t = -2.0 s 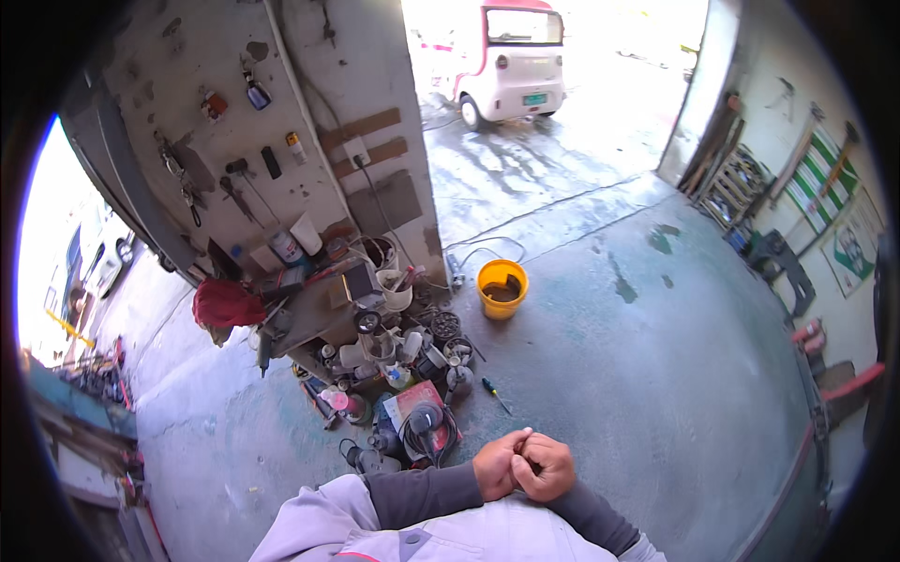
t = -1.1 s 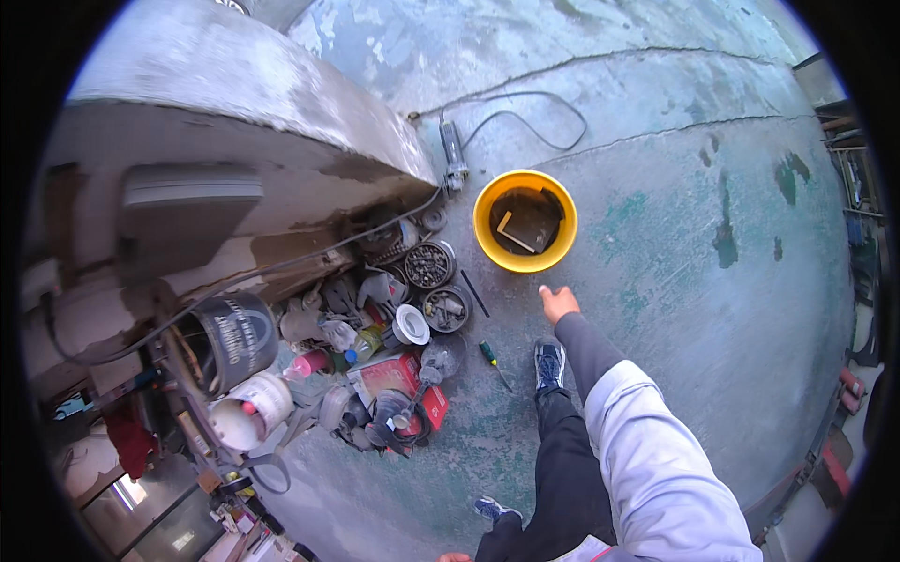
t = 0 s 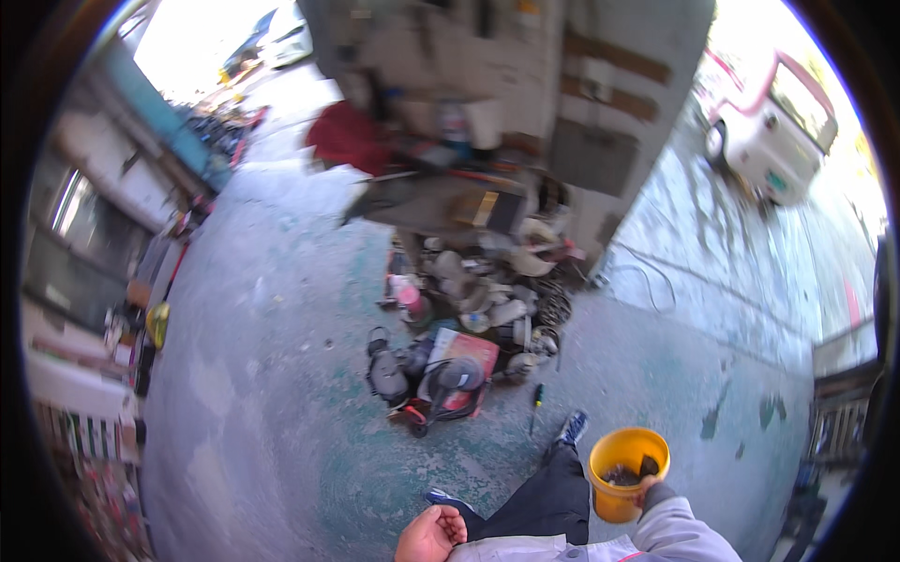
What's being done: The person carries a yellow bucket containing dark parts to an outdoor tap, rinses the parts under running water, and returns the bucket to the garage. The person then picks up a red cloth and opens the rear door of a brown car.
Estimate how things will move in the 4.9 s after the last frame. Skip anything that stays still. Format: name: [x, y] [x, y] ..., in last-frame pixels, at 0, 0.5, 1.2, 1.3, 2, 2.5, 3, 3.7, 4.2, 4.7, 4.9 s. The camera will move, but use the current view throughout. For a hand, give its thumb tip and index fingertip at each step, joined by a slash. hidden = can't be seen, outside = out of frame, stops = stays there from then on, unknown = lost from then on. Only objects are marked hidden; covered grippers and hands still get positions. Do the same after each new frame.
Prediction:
yellow plastic bucket: [627, 472] [527, 454] [258, 330] [250, 318] [275, 194] [307, 135] [339, 89] [414, 70] [432, 85] [448, 89] [454, 89]
left hand: [426, 509]/[449, 514] [256, 542]/[264, 546] [152, 431]/[156, 435] [147, 406]/[150, 410] [164, 238]/[164, 243] [205, 146]/[205, 149] [265, 84]/[264, 87] [345, 37]/[343, 39] [395, 24]/[392, 26] [435, 21]/[432, 22] [445, 20]/[442, 22]
right hand: [643, 482]/[638, 483] [561, 461]/[555, 467] [291, 332]/[292, 339] [280, 311]/[280, 319] [282, 213]/[291, 218] [317, 153]/[318, 159] [341, 111]/[345, 117] [417, 88]/[416, 98] [440, 104]/[438, 114] [453, 111]/[446, 119] [458, 111]/[450, 120]

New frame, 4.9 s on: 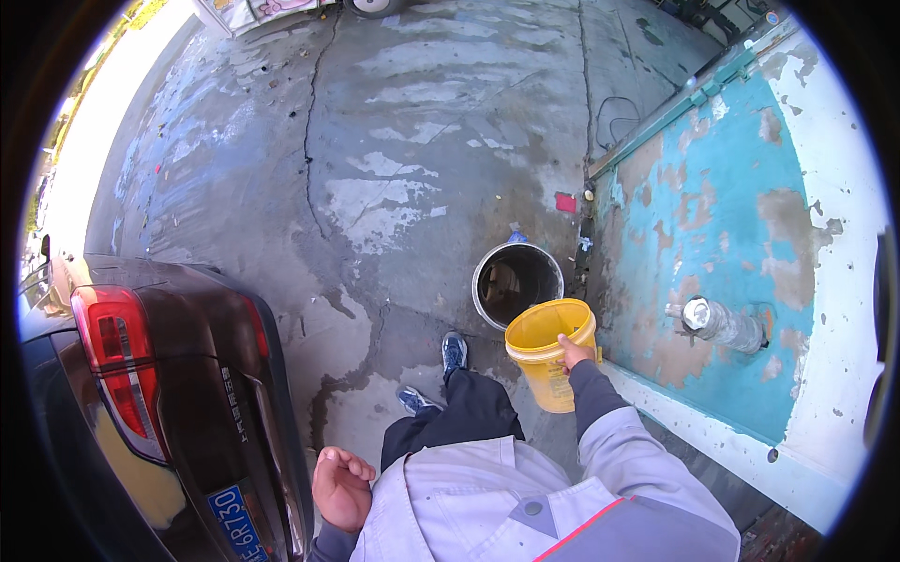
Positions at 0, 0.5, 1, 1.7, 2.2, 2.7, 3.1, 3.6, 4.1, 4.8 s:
yellow plastic bucket: [553, 353] [551, 345] [550, 344] [554, 341] [549, 341] [549, 340] [548, 342] [566, 333] [565, 333] [550, 334]
left hand: [328, 451]/[344, 460] [317, 432]/[332, 441] [316, 439]/[332, 447] unknown
right hand: [560, 337]/[565, 348] [554, 321]/[560, 334] [550, 316]/[558, 328] [556, 312]/[564, 322] [544, 316]/[555, 325] [536, 315]/[551, 322] [544, 311]/[554, 322] [544, 309]/[560, 315] [585, 324]/[591, 338] [584, 395]/[596, 384]

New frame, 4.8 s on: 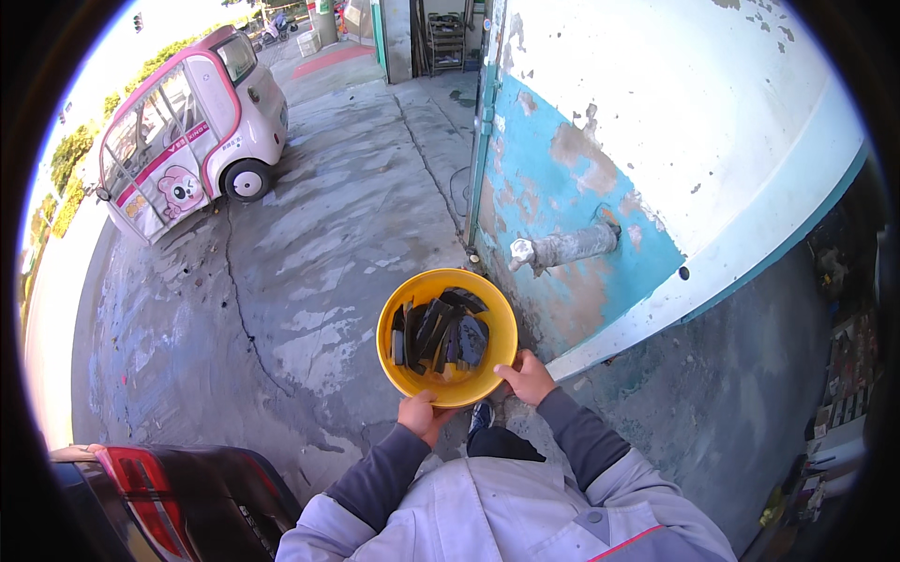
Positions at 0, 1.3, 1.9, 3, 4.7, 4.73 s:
yellow plastic bucket: [447, 339] [489, 329] [494, 325] [478, 322] [497, 326] [497, 325]
left hand: [434, 388]/[440, 380] [484, 369]/[489, 367] [489, 365]/[496, 364] [422, 334]/[424, 358] [486, 365]/[492, 361] [486, 364]/[492, 360]
right hand: [500, 363]/[512, 356] [522, 271]/[512, 253] [516, 268]/[513, 249] [526, 340]/[521, 338] [526, 352]/[529, 347] [525, 351]/[529, 346]

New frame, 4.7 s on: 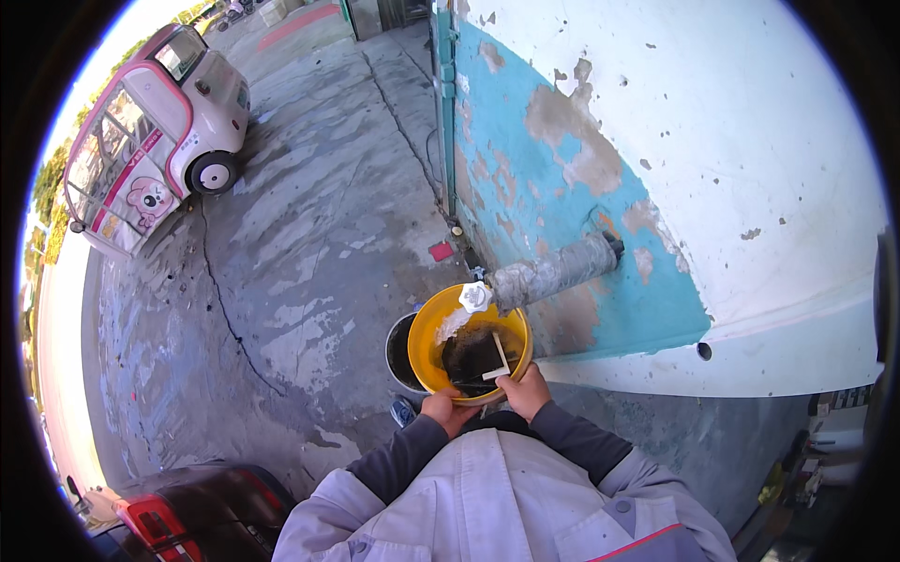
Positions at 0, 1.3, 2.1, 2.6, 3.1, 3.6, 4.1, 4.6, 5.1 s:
yellow plastic bucket: [470, 344] [432, 353] [423, 338] [422, 356] [437, 364] [435, 361] [433, 367] [438, 363] [446, 367]
left hand: [458, 391]/[466, 382] [432, 403]/[436, 393] [421, 392]/[424, 382] [418, 405]/[420, 395] [433, 411]/[436, 405] [432, 408]/[433, 401] [431, 412]/[429, 406] [434, 407]/[431, 403] [437, 408]/[434, 406]
right hand: [502, 377]/[507, 367] [475, 387]/[474, 381] [468, 379]/[466, 368] [463, 387]/[462, 381] [478, 393]/[480, 396] [485, 376]/[489, 379] [477, 318]/[471, 280] [476, 321]/[454, 293] [470, 305]/[487, 278]

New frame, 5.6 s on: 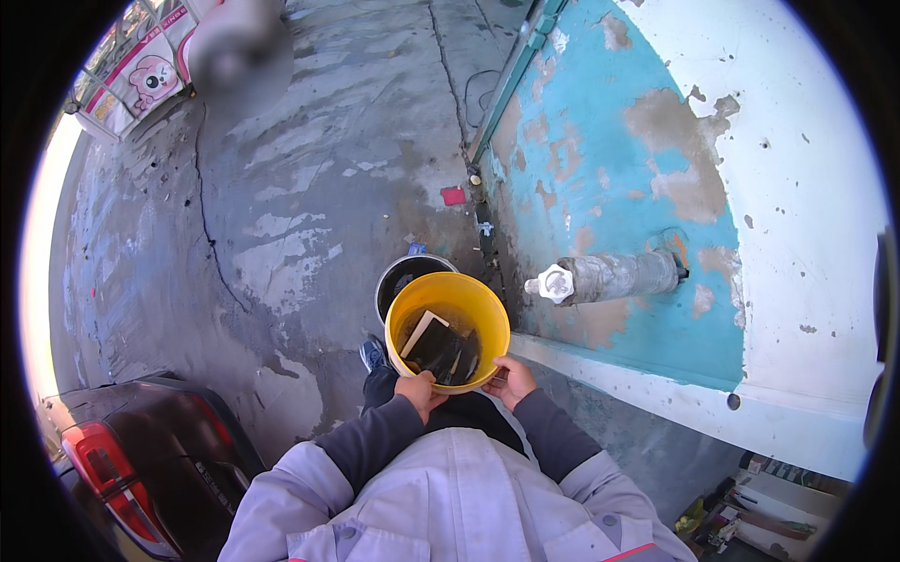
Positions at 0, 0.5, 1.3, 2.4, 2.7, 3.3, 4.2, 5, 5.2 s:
yellow plastic bucket: [447, 333] [464, 345] [460, 338] [464, 330] [465, 329] [470, 327] [456, 319] [432, 309] [429, 312]
left hand: [432, 378]/[431, 374] [436, 372]/[442, 380] [471, 358]/[462, 340] [493, 359]/[496, 349] [497, 356]/[503, 348] [497, 355]/[503, 348] [430, 338]/[405, 329] [409, 355]/[409, 349] [410, 359]/[410, 352]
right hand: [497, 356]/[488, 362] [490, 353]/[491, 358] [478, 336]/[491, 350] [473, 308]/[487, 322] [465, 301]/[475, 310] [461, 299]/[472, 306] [492, 330]/[505, 334] [539, 293]/[569, 268] [552, 304]/[553, 270]

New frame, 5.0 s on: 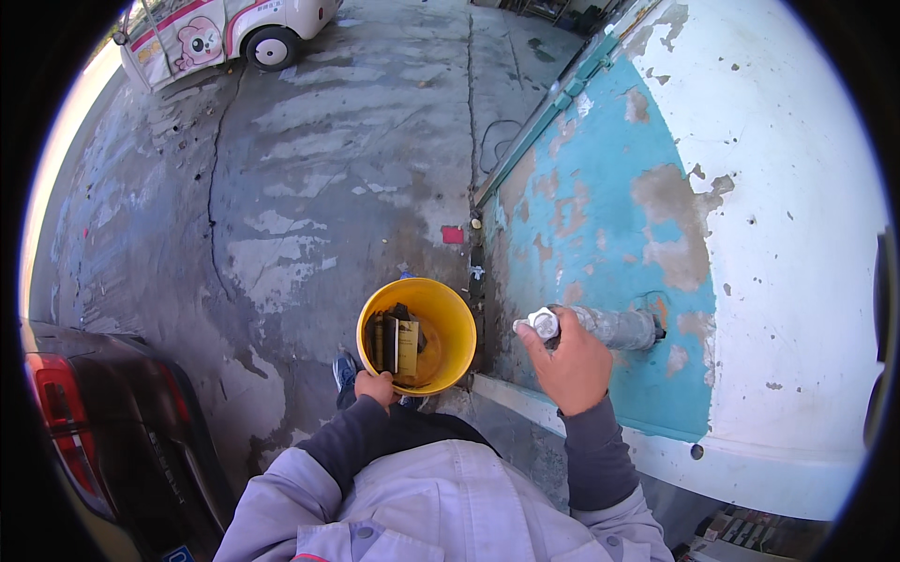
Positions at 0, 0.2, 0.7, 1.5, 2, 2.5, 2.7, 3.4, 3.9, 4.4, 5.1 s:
yellow plastic bucket: [416, 336] [413, 338] [422, 348] [424, 351] [428, 353] [438, 346] stops
left hand: [387, 375]/[387, 369] [386, 380]/[387, 373] [397, 385]/[398, 383] [405, 388]/[404, 388] [422, 395]/[423, 394] [444, 387]/[439, 393] [427, 381]/[424, 390] [402, 369]/[406, 369] stops
right hand: [528, 330]/[558, 313] [537, 343]/[543, 312] [535, 337]/[550, 305] [537, 341]/[544, 303] [498, 385]/[521, 376] [469, 378]/[465, 382] [477, 377]/[472, 381] [483, 369]/[482, 378] stops

